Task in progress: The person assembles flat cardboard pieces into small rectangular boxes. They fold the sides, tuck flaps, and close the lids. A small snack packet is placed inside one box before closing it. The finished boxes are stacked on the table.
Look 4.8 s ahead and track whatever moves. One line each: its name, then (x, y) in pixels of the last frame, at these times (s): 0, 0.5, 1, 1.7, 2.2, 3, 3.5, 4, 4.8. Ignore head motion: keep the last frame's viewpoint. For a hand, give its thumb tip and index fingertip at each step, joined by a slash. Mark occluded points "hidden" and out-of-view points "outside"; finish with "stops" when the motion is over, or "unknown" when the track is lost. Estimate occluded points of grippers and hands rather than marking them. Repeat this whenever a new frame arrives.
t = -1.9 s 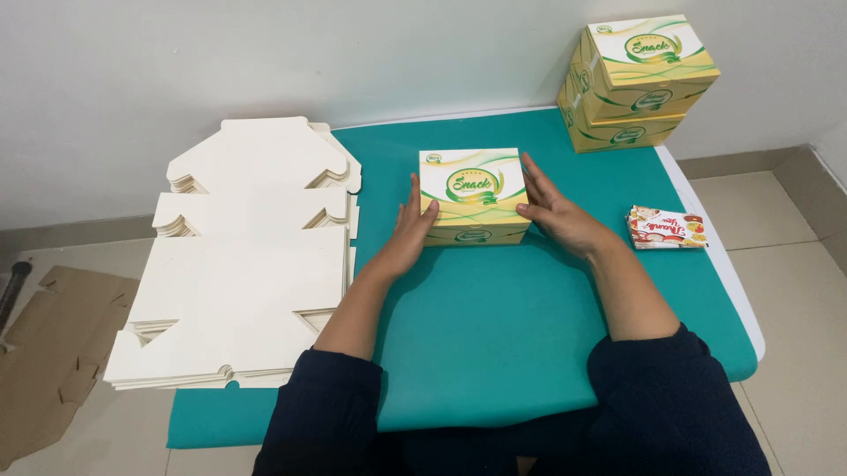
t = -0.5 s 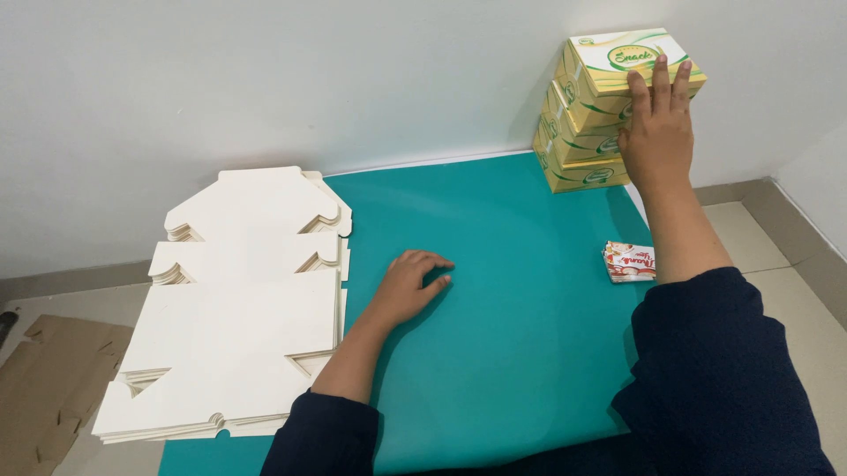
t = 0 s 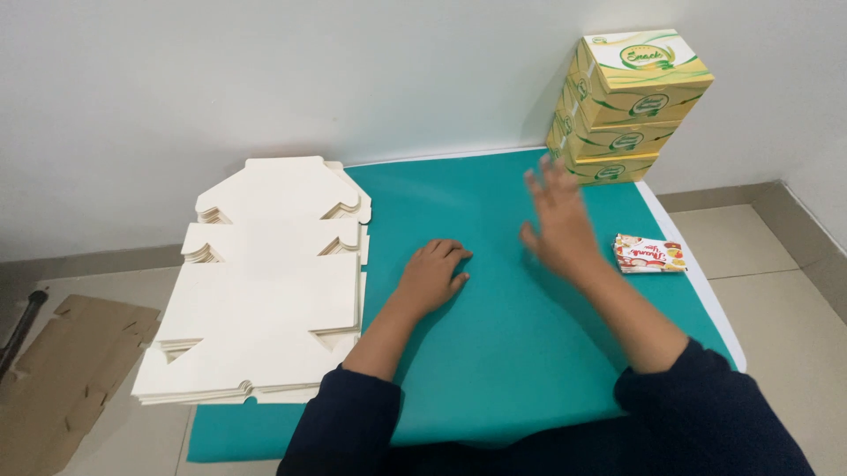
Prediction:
flat die-cut box blank: (269, 278) (269, 278) (271, 281) (265, 294) (489, 285) (476, 254) (479, 236) (478, 237) (475, 243)
left hand: (466, 274)/(467, 256) (255, 348)/(246, 313) (175, 408)/(189, 374) (168, 401)/(176, 390) (427, 381)/(437, 370) (505, 377)/(478, 323) (462, 313)/(473, 289) (461, 337)/(467, 303) (501, 378)/(454, 315)
right hand: (527, 222)/(525, 171) (331, 396)/(316, 348) (329, 381)/(323, 366) (373, 381)/(347, 370) (590, 375)/(575, 368) (494, 326)/(479, 315) (482, 315)/(476, 289) (488, 324)/(480, 316) (541, 310)/(544, 325)

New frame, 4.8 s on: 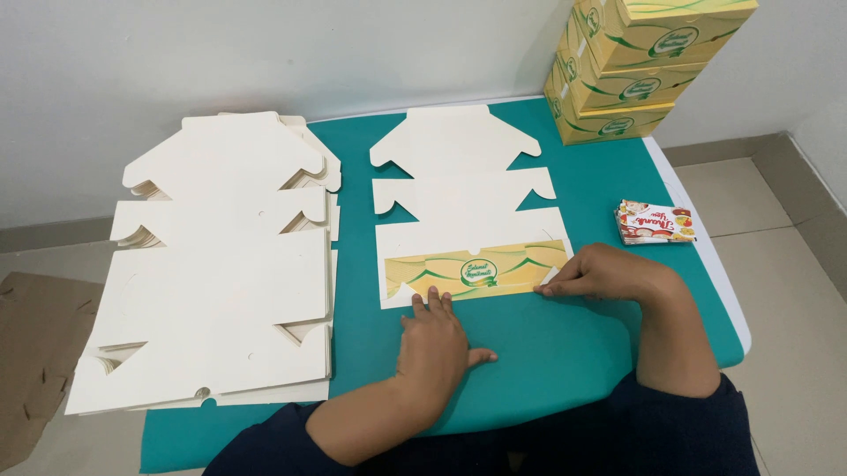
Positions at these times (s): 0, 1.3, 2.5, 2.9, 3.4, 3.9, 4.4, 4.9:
left hand: (494, 359)/(442, 292) (476, 294)/(450, 254) (494, 313)/(471, 258) (493, 310)/(460, 258) (488, 313)/(457, 261) (455, 269)/(416, 221) (437, 237)/(403, 190) (478, 287)/(444, 229)
right hand: (543, 293)/(545, 308) (496, 307)/(492, 248) (494, 179)/(490, 179) (475, 241)/(474, 209) (483, 256)/(501, 175) (500, 271)/(502, 181) (524, 225)/(522, 161) (506, 219)/(513, 162)

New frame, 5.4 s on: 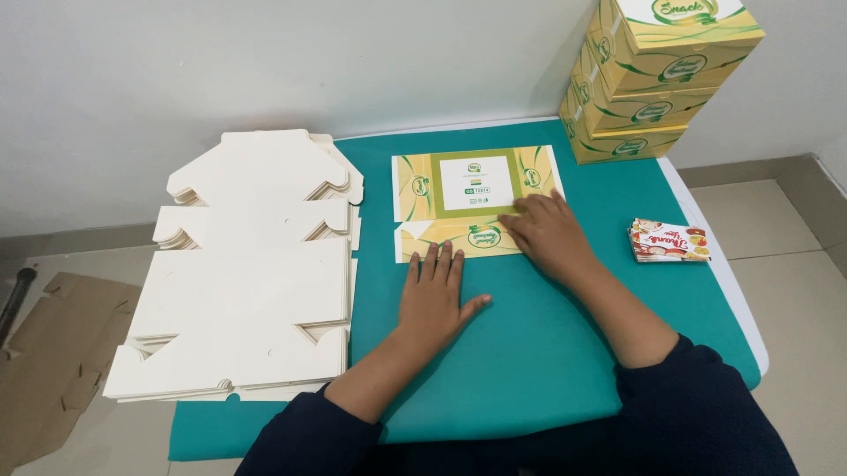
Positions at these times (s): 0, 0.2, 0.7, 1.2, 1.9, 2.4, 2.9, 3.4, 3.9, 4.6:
flat die-cut box blank: (476, 201) (482, 202) (479, 201) (481, 201) (456, 203) (496, 152) (495, 217) (489, 232) (463, 233) (464, 230)
left hand: (490, 298)/(460, 255) (493, 300)/(461, 255) (492, 300)/(461, 256) (493, 297)/(469, 255) (483, 293)/(443, 263) (457, 256)/(444, 223) (374, 255)/(418, 224) (402, 297)/(422, 284) (361, 261)/(338, 215) (360, 271)/(339, 253)
right hand: (510, 232)/(503, 221) (481, 265)/(474, 262) (547, 257)/(541, 256) (489, 270)/(485, 265) (543, 199)/(561, 174) (563, 193)/(555, 190) (475, 283)/(465, 263) (472, 304)/(461, 286) (458, 312)/(461, 290) (440, 289)/(431, 275)

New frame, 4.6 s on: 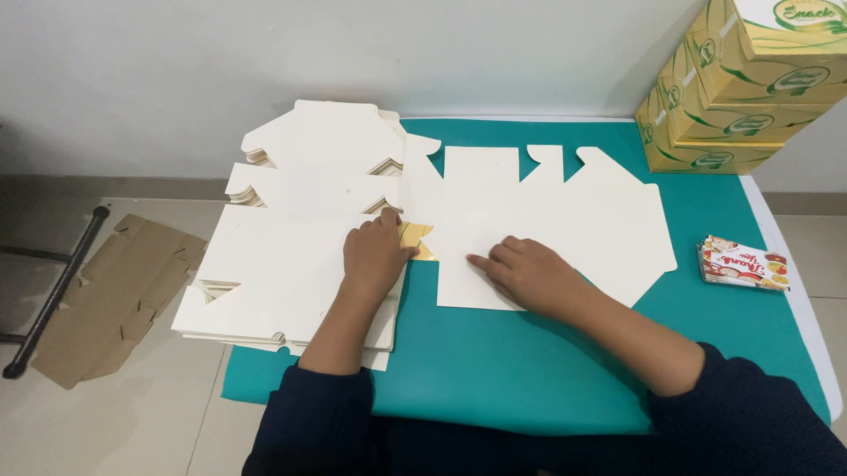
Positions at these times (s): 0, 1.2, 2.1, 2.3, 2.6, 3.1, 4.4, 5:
flat die-cut box blank: (523, 222) (521, 222) (519, 213) (518, 212) (520, 214) (529, 209) (522, 209) (524, 201)
left hand: (412, 249)/(393, 229) (412, 254)/(414, 252) (437, 249)/(425, 251) (438, 249)/(425, 251) (440, 249)/(425, 251) (453, 276)/(437, 273) (559, 301)/(537, 263) (578, 308)/(567, 257)
right hand: (490, 277)/(482, 263) (476, 310)/(467, 267) (465, 273)/(458, 262) (489, 274)/(480, 261) (540, 276)/(531, 267) (558, 301)/(548, 260) (585, 269)/(570, 267) (610, 305)/(599, 241)

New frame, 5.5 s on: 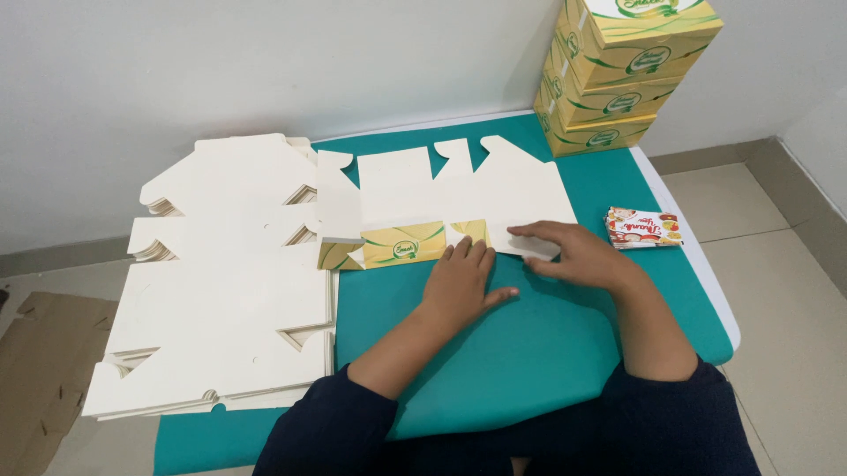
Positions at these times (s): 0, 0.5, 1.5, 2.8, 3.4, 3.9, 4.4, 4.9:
flat die-cut box blank: (439, 208) (436, 207) (441, 209) (465, 251) (459, 243) (463, 242) (465, 265) (477, 270)
left hand: (517, 291)/(492, 251) (516, 289)/(495, 250) (514, 288)/(496, 250) (429, 357)/(428, 334) (430, 347)/(424, 341) (435, 354)/(427, 342) (452, 389)/(473, 376) (337, 310)/(351, 293)
right hand: (523, 263)/(509, 232) (524, 229)/(527, 230) (574, 231)/(577, 237) (439, 355)/(443, 347) (474, 362)/(475, 355) (491, 358)/(492, 354) (547, 331)/(521, 304) (437, 340)/(420, 332)

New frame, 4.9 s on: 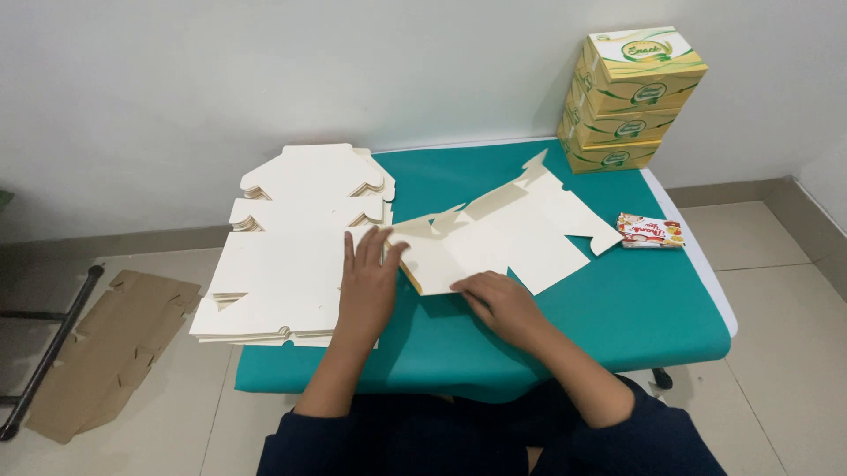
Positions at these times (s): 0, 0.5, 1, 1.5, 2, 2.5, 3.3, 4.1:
left hand: (392, 262)/(403, 249) (414, 288)/(410, 262) (426, 298)/(417, 277) (439, 303)/(431, 275) stops
right hand: (467, 294)/(454, 289) (430, 264)/(417, 239) (455, 282)/(452, 279) (446, 288)/(443, 279) (445, 287)/(441, 272) (497, 300)/(485, 277) (508, 272)/(501, 268) (476, 286)/(467, 272)

